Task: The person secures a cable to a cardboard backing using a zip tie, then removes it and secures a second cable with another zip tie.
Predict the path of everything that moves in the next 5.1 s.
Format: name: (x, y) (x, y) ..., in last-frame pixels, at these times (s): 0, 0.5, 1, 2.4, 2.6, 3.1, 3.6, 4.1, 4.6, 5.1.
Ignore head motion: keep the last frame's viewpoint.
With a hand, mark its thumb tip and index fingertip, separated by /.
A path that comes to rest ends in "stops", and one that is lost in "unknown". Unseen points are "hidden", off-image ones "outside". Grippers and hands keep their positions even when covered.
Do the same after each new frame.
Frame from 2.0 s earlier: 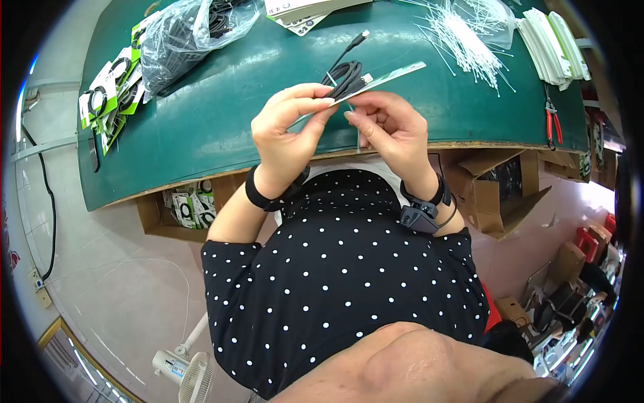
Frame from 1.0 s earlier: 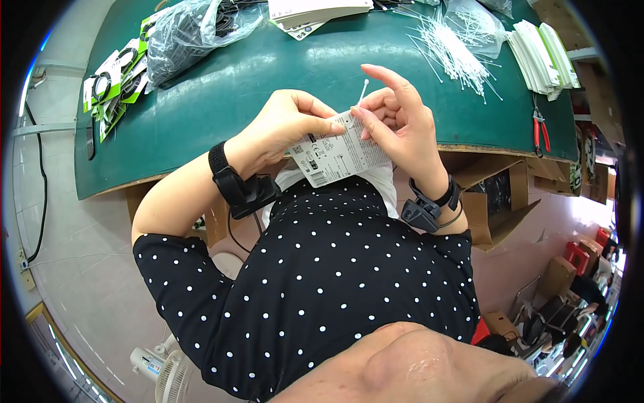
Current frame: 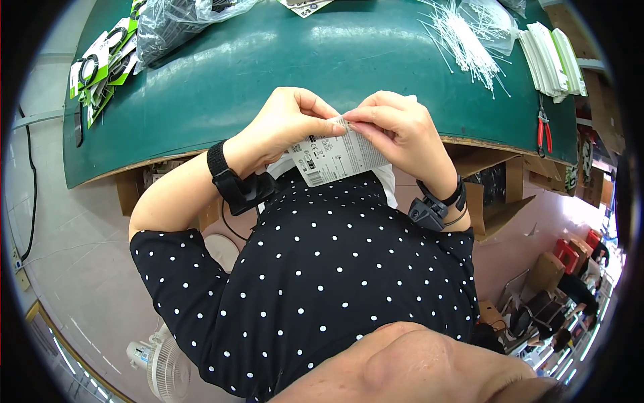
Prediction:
green and white cardboard backing card: (347, 148) (346, 145) (349, 150) (348, 176) (349, 176) (350, 178) (351, 178) (368, 173) (359, 157) (356, 158)
coiled black USB cable: hidden hidden hidden hidden hidden hidden hidden (347, 152) (341, 140) (341, 136)
white zip tie: (344, 118) (352, 116) (349, 118) (345, 147) (345, 145) (352, 152) (353, 152) (360, 127) (348, 126) (353, 157)
left hand: (344, 130)/(336, 123) (346, 125)/(339, 118) (347, 130)/(340, 124) (344, 157)/(341, 151) (344, 158)/(340, 150) (348, 162)/(340, 153) (347, 162)/(341, 153) (331, 181)/(333, 172) (326, 169)/(332, 163) (330, 169)/(336, 163)
right hand: (361, 123)/(356, 115) (360, 120)/(367, 116) (359, 122)/(363, 118) (362, 158)/(354, 146) (362, 157)/(355, 147) (364, 161)/(359, 152) (365, 162)/(363, 153) (399, 131)/(397, 131) (349, 123)/(352, 117) (371, 154)/(368, 143)

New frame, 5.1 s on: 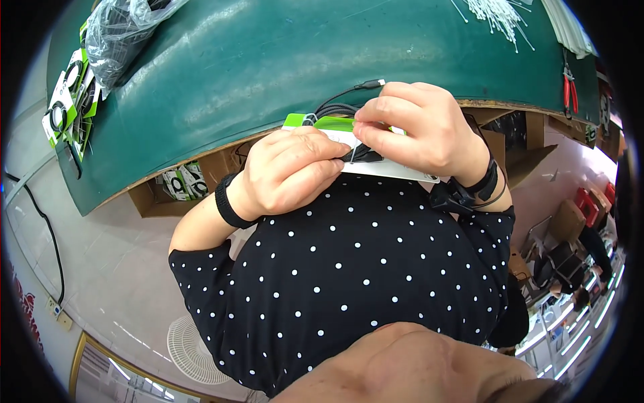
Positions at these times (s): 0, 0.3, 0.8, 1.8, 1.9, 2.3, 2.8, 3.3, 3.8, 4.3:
green and white cardboard backing card: (360, 147) (357, 143) (355, 142) (353, 137) (350, 135) (367, 122) (342, 36) (340, 37) (332, 19) (336, 37)
coiled black USB cable: (338, 123) (339, 119) (339, 119) (341, 117) (339, 115) (333, 95) (296, 27) (291, 29) (270, 20) (278, 33)
white zip tie: (355, 147) (359, 151) (359, 153) (355, 151) (355, 162) (347, 105) (298, 34) (300, 39) (308, 70) (324, 90)
left hand: (331, 162)/(336, 160) (331, 165)/(339, 159) (331, 165)/(338, 159) (337, 158)/(337, 153) (335, 155)/(337, 151) (325, 125)/(321, 125) (294, 65)/(284, 64) (295, 65)/(286, 64) (278, 61)/(261, 65) (287, 72)/(279, 74)
right hand: (377, 139)/(373, 130) (382, 147)/(375, 136) (382, 148)/(376, 140) (379, 158)/(371, 147) (379, 154)/(367, 143) (384, 83)/(364, 58) (318, 74)/(321, 58) (321, 73)/(321, 64) (329, 113)/(328, 103) (319, 96)/(313, 88)

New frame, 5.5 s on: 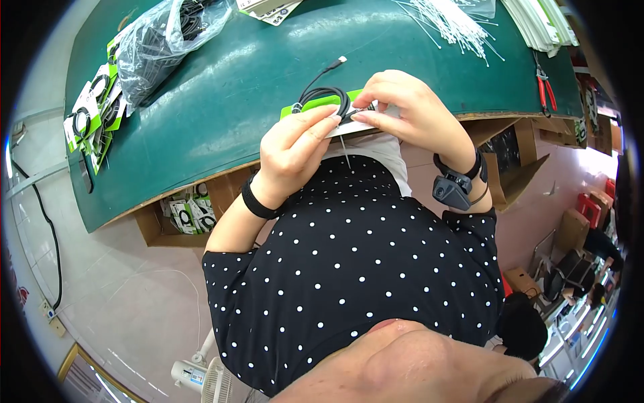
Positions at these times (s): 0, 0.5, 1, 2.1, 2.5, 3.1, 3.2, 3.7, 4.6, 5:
green and white cardboard backing card: (347, 113) (345, 119) (346, 132) (364, 113) (361, 136) (354, 149) (354, 147) (355, 150) stops
coiled black USB cable: (324, 106) (330, 111) (332, 124) (335, 110) (344, 128) (346, 143) (345, 145) (350, 153) stops
white zip tie: (344, 149) (351, 155) (352, 165) (343, 139) (358, 152) (355, 167) (356, 167) (362, 168) stops
left hand: (326, 129)/(334, 118) (328, 137)/(336, 127) (328, 152)/(340, 144) (330, 134)/(330, 120) (337, 154)/(345, 147) (339, 177)/(348, 168) (343, 176)/(349, 166) (335, 143)/(335, 137) (334, 145)/(328, 144) (343, 143)/(341, 136)
right hand: (363, 112)/(367, 102) (367, 127)/(365, 117) (363, 132)/(360, 121) (349, 153)/(342, 153) (371, 151)/(365, 148) (362, 128)/(359, 110) (358, 135)/(354, 116) (363, 140)/(360, 125) (365, 141)/(371, 134) (365, 140)/(360, 130)

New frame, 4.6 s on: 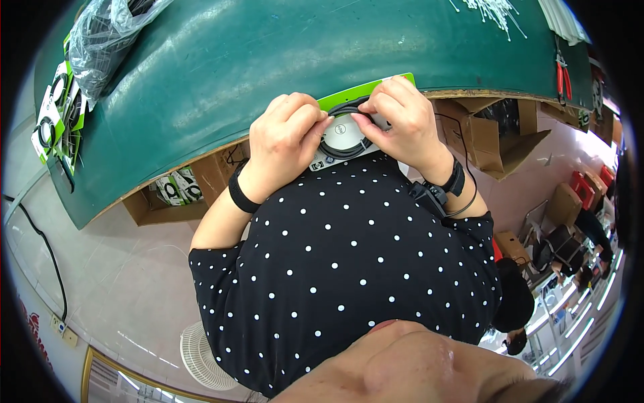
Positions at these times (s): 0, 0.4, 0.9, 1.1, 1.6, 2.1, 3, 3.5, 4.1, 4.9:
green and white cardboard backing card: (352, 125) (355, 125) (354, 127) (354, 127) (349, 106) (333, 84) (333, 95) (336, 89) (337, 95) (345, 135)
coiled black USB cable: (345, 131) (347, 131) (347, 133) (346, 133) (338, 120) (323, 107) (323, 111) (321, 103) (322, 113) (325, 154)
white zip tie: (363, 145) (364, 145) (365, 146) (367, 146) (363, 130) (353, 116) (353, 122) (351, 115) (343, 125) (345, 169)
left hand: (324, 119)/(317, 120) (335, 116)/(333, 110) (333, 116)/(329, 98) (332, 120)/(328, 94) (331, 111)/(324, 89) (305, 95)/(303, 70) (312, 85)/(309, 68) (302, 85)/(300, 69) (307, 102)/(301, 88) (305, 146)/(301, 132)
right hand: (362, 114)/(370, 106) (361, 112)/(357, 102) (360, 112)/(361, 106) (361, 112)/(361, 108) (355, 98)/(353, 94) (337, 85)/(329, 79) (340, 86)/(333, 78) (341, 82)/(335, 71) outside (377, 13)/(370, 1)

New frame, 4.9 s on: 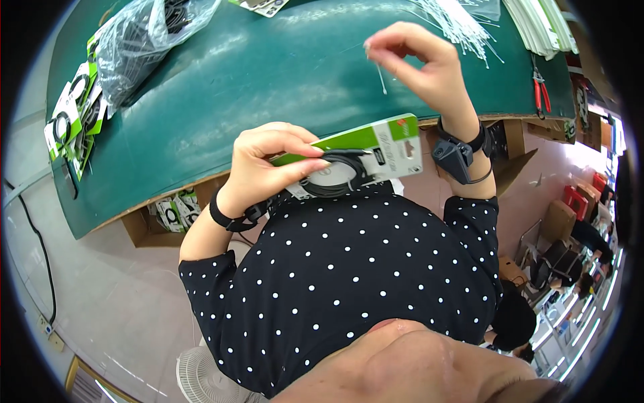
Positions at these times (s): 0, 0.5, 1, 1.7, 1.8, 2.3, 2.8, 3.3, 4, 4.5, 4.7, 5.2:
green and white cardboard backing card: (350, 157) (355, 178) (364, 185) (366, 186) (366, 183) (357, 152) (333, 86) (333, 101) (336, 126) (336, 125) (337, 124) (335, 138)
coiled black USB cable: (333, 173) (341, 189) (349, 193) (351, 193) (346, 191) (338, 169) (316, 113) hidden hidden hidden hidden (327, 152)
white zip tie: (350, 186) (354, 199) (360, 164) (359, 203) (359, 204) (359, 185) (294, 77) (295, 84) (306, 90) (303, 90) (304, 88) (352, 160)
white zip tie: (379, 73) (345, 148) (351, 159) (342, 189) (343, 176) (323, 130) (324, 113) (338, 148) (359, 189) (349, 188) (346, 186) (327, 116)
left hand: (316, 167)/(314, 154) (327, 183)/(324, 172) (332, 194)/(333, 184) (335, 189)/(335, 179) (334, 184)/(334, 173) (322, 163)/(322, 148) (308, 124)/(312, 118) (308, 139)/(314, 131) (317, 165)/(323, 159) (317, 166)/(320, 158) (317, 157)/(318, 158) (309, 129)/(308, 122)
right hand: (376, 56)/(371, 47) (358, 140)/(351, 139) (361, 143)/(356, 141) (362, 168)/(357, 159) (361, 169)/(357, 157) (357, 122)/(345, 116) (337, 103)/(325, 112) (354, 177)/(360, 176) (365, 192)/(350, 186) (350, 193)/(348, 187) (350, 189)/(346, 184) (343, 126)/(344, 121)

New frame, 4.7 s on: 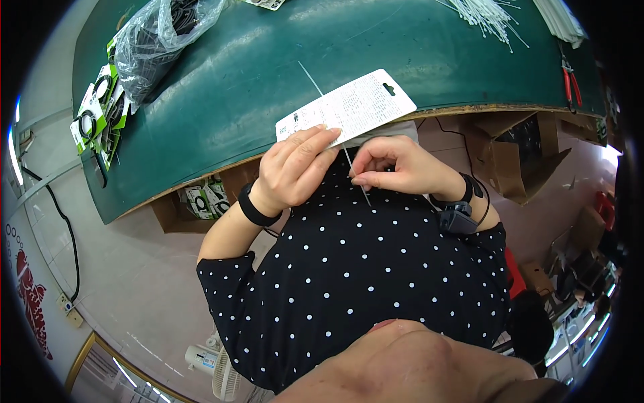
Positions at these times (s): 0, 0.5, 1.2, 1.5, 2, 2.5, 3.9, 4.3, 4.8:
green and white cardboard backing card: (346, 113) (344, 128) (352, 152) (354, 146) (353, 139) (354, 137) hidden (358, 132) (359, 129)
coiled black USB cable: hidden (336, 142) (350, 159) (349, 156) (346, 146) (350, 140) hidden (354, 136) (345, 143)
white zip tie: (310, 78) (363, 151) (374, 171) (374, 167) (373, 155) (376, 149) hidden hidden (373, 159)
white zip tie: (357, 177) (330, 105) (340, 116) (342, 121) (340, 113) (343, 113) (342, 109) stops
left hand: (326, 147)/(326, 148) (316, 119)/(316, 112) (332, 143)/(328, 128) (334, 138)/(330, 125) (332, 123)/(328, 116) (334, 120)/(331, 112) unknown
right hand: (361, 181)/(357, 176) (347, 115)/(348, 110) (348, 117)/(351, 110) (351, 122)/(355, 118) (347, 112)/(352, 109) (364, 126)/(365, 120) (359, 118)/(359, 116) (357, 115)/(356, 112) (461, 56)/(457, 40)

